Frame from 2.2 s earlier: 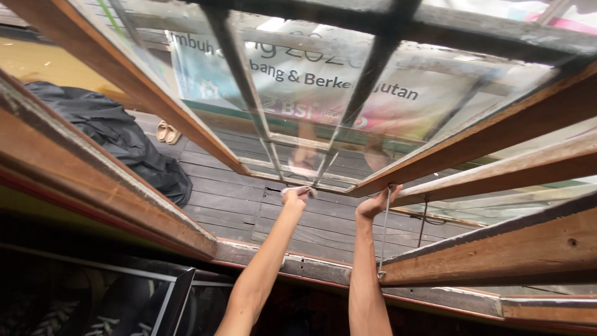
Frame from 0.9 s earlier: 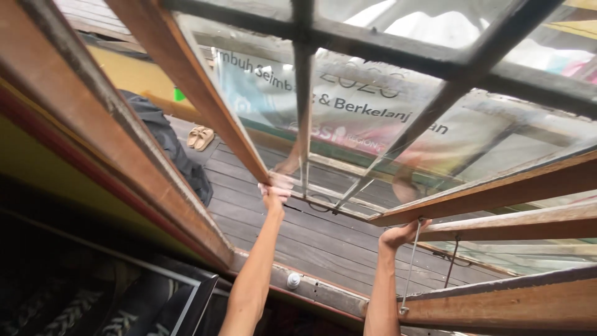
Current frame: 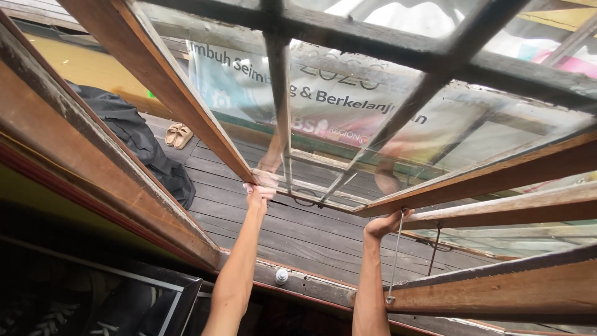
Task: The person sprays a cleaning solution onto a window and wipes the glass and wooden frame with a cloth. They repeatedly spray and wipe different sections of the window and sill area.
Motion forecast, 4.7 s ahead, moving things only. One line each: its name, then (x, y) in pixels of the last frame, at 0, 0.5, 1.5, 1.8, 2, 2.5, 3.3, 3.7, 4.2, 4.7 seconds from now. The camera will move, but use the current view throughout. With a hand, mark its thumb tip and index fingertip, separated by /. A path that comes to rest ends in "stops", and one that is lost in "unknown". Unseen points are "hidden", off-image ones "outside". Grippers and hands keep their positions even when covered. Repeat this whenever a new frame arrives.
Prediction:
pink cloth: (258, 189) (300, 204) (313, 206) (292, 200) (296, 198) (308, 213) (294, 214) (306, 224) (308, 236) (317, 242)
wood-framed glass window sash: (326, 112) (330, 114) (314, 110) (314, 109) (314, 109) (310, 117) (311, 137) (313, 129) stops
left hand: (250, 182)/(252, 183) (298, 200)/(301, 202) (308, 199)/(306, 197) (292, 200)/(288, 194) (305, 206)/(294, 197) (305, 225)/(312, 216) (289, 210)/(288, 206) (303, 215)/(300, 213) (308, 227)/(306, 220) (304, 220)/(302, 214)
right hand: (405, 211)/(413, 205) (405, 207)/(414, 202) (393, 207)/(403, 203) (395, 210)/(403, 205) (394, 210)/(403, 207) (394, 208)/(402, 206) (390, 213)/(396, 204) (316, 224)/(324, 213) (313, 237)/(317, 229) (325, 237)/(326, 236)

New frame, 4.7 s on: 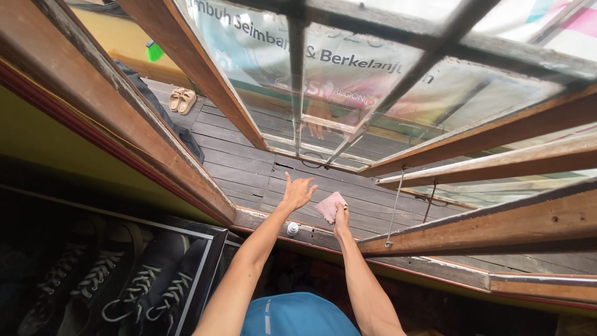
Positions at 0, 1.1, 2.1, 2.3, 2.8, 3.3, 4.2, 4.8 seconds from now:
pink cloth: (329, 206) (315, 182) (320, 176) (323, 180) (324, 176) (303, 178) (293, 184) (312, 163)
wood-framed glass window sash: (340, 77) (340, 77) (351, 92) (353, 90) (346, 86) (343, 85) (351, 85) (350, 75)
left hand: (316, 186)/(313, 180) (261, 154)/(238, 150) (267, 142)/(246, 139) (268, 143)/(248, 140) (263, 144)/(246, 139) stops
right hand: (337, 201)/(337, 200) (325, 173)/(326, 174) (317, 183)/(319, 173) (323, 192)/(320, 178) (318, 185)/(324, 172) (303, 182)/(302, 168) (300, 181)/(300, 173) (299, 171)/(307, 167)

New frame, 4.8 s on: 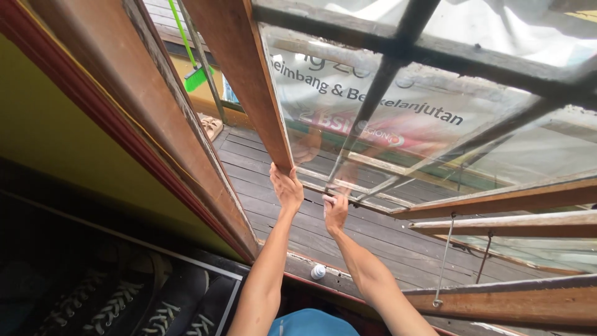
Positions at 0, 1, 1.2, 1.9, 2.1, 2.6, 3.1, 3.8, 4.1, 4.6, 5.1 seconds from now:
pink cloth: (338, 193) (351, 221) (343, 211) (324, 204) (331, 198) (338, 202) (352, 243) (330, 210) (345, 218) (350, 212) (348, 212)
right hand: (324, 200)/(332, 197) (358, 214)/(365, 219) (355, 209)/(359, 211) (328, 211)/(324, 201) (335, 207)/(325, 198) (343, 213)/(335, 202) (358, 235)/(355, 238) (341, 207)/(343, 203) (353, 215)/(352, 211) (362, 209)/(360, 204) (361, 207)/(363, 204)

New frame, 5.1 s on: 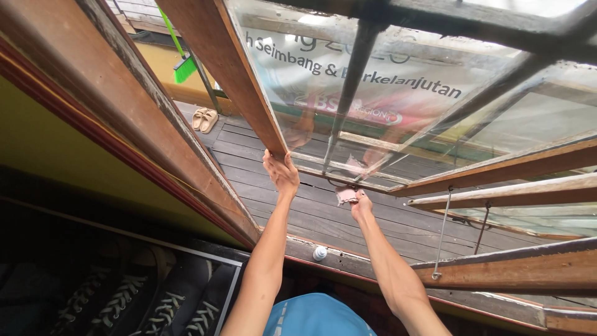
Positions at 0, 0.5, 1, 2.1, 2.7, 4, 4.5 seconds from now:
pink cloth: (347, 196) (340, 208) (350, 198) (350, 194) (350, 191) (352, 202) (349, 193)
right hand: (359, 189)/(361, 187) (345, 205)/(345, 197) (362, 195)/(360, 194) (364, 190)/(367, 192) (365, 186)/(362, 186) (356, 196)/(354, 188) (362, 189)/(362, 186)

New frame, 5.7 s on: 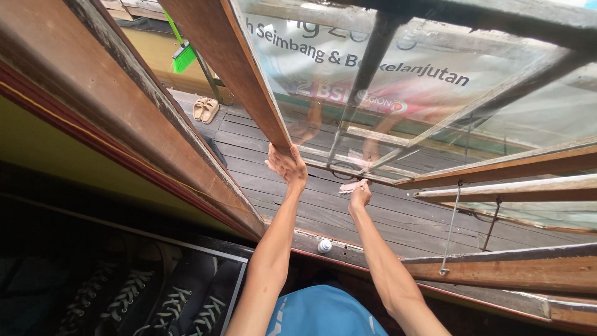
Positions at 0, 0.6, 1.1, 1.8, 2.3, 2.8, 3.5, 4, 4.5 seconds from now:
pink cloth: (353, 187) (369, 182) (375, 198) (421, 179) (390, 179) (378, 181) (373, 190) (348, 183) (396, 172)
wood-framed glass window sash: (400, 79) (398, 79) (400, 79) (397, 79) (394, 76) (392, 75) (392, 73) (380, 77) (381, 78)
left hand: (292, 144)/(271, 141) (305, 150)/(277, 144) (306, 153)/(281, 144) (304, 155)/(282, 143) (302, 154)/(280, 143) (305, 152)/(281, 143) stops
right hand: (360, 183)/(365, 178) (380, 180)/(385, 176) (386, 195)/(384, 194) (416, 182)/(443, 177) (397, 182)/(402, 177) (388, 177)/(389, 177) (388, 181)/(383, 183) (361, 180)/(362, 175) (389, 174)/(403, 170)

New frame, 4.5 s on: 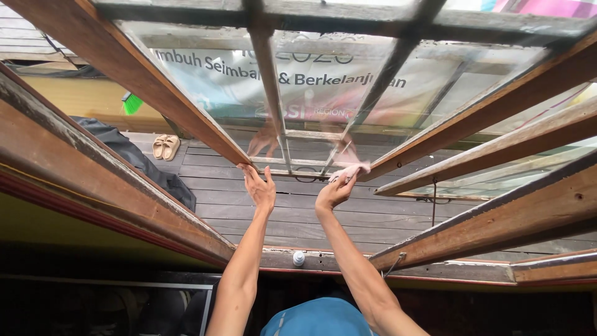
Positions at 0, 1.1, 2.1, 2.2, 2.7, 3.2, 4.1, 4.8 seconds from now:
pink cloth: (351, 172) (342, 171) (329, 173) (323, 168) (311, 168) (308, 170) (295, 171) (290, 171)
left hand: (268, 167)/(242, 161) (264, 162)/(242, 157) (268, 162)/(245, 160) (269, 162)/(245, 161) (268, 162)/(242, 161) (268, 163)/(243, 161) (256, 165)/(238, 160) (253, 168)/(244, 160)
right hand: (345, 175)/(357, 169) (347, 167)/(346, 170) (336, 152)/(336, 147) (336, 154)/(330, 150) (329, 161)/(318, 158) (322, 164)/(312, 162) (305, 166)/(301, 166) (302, 172)/(295, 168)

